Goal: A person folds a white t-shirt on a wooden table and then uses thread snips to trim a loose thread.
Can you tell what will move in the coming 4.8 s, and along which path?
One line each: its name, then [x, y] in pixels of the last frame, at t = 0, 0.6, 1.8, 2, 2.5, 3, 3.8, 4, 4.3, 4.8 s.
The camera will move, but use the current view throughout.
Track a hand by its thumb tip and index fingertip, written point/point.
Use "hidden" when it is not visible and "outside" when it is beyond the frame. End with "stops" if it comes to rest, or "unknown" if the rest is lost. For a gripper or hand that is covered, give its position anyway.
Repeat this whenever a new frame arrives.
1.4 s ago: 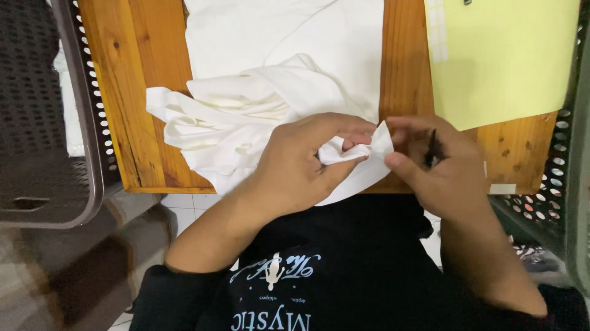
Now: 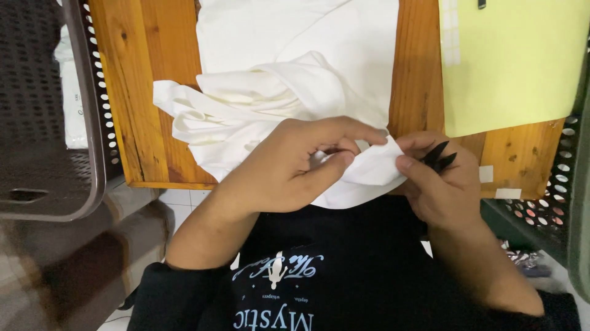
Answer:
black thread snips: [434, 161] [419, 196] [420, 186] [420, 186] [422, 181] [420, 180] [393, 177] stops
left hand: [352, 154]/[380, 145] [346, 177]/[369, 158] [375, 181]/[376, 171] [374, 172]/[371, 171] [366, 174]/[380, 173] [359, 171]/[371, 167] [365, 175]/[375, 169] [365, 175]/[376, 169] stops
right hand: [400, 160]/[398, 147] [384, 176]/[388, 171] [389, 174]/[390, 176] [392, 173]/[393, 174] [396, 167]/[396, 170] [389, 170]/[400, 158] [384, 185]/[391, 171] stops

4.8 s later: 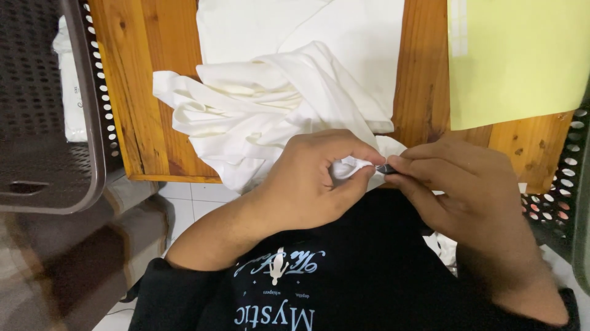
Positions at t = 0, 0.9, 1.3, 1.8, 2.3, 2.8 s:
black thread snips: [393, 169] [391, 170] [393, 169] [430, 168] [435, 163] [511, 116]
left hand: [370, 168]/[383, 163] [369, 169]/[385, 164] [369, 169]/[384, 163] [370, 168]/[383, 153] [371, 175]/[391, 123] [363, 161]/[383, 117]
right hand: [385, 180]/[393, 165] [383, 178]/[392, 167] [385, 177]/[392, 165] [388, 181]/[397, 157] [391, 161]/[392, 158] [477, 97]/[468, 127]

